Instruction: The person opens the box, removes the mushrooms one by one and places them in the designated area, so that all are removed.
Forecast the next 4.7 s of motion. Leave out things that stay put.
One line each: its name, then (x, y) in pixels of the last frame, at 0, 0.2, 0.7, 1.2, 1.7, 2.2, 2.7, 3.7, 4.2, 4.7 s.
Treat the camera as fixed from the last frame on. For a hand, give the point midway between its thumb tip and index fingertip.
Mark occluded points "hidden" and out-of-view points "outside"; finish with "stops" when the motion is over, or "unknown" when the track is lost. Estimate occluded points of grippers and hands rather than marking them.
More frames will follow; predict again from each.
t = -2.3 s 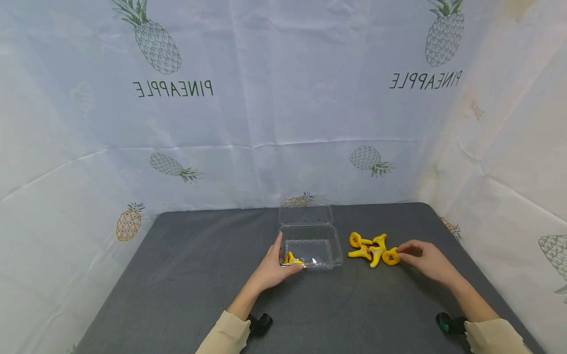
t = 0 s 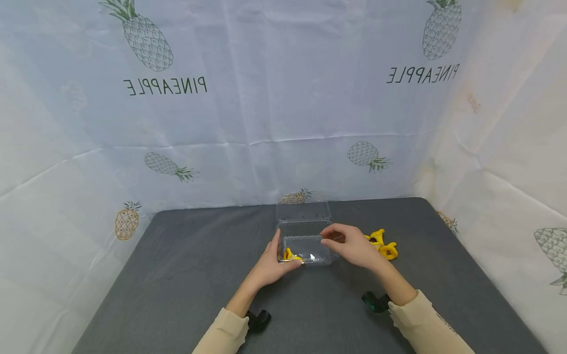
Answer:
yellow chanterelle mushroom: (291, 256) (291, 256) (291, 256) (291, 256) (291, 256) (291, 256) (290, 255) (306, 247) (320, 244) (337, 243)
right hand: (321, 242) (316, 242) (302, 242) (293, 244) (288, 248) (284, 255) (284, 254) (303, 245) (319, 243) (336, 243)

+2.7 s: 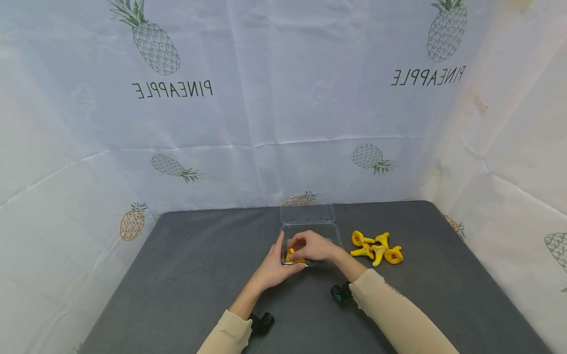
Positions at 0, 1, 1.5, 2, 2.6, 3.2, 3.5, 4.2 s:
yellow chanterelle mushroom: (293, 257) (309, 249) (324, 246) (341, 245) (362, 250) (371, 258) (372, 264) (369, 268)
right hand: (288, 255) (306, 247) (322, 245) (340, 245) (363, 248) (373, 257) (373, 262) (371, 265)

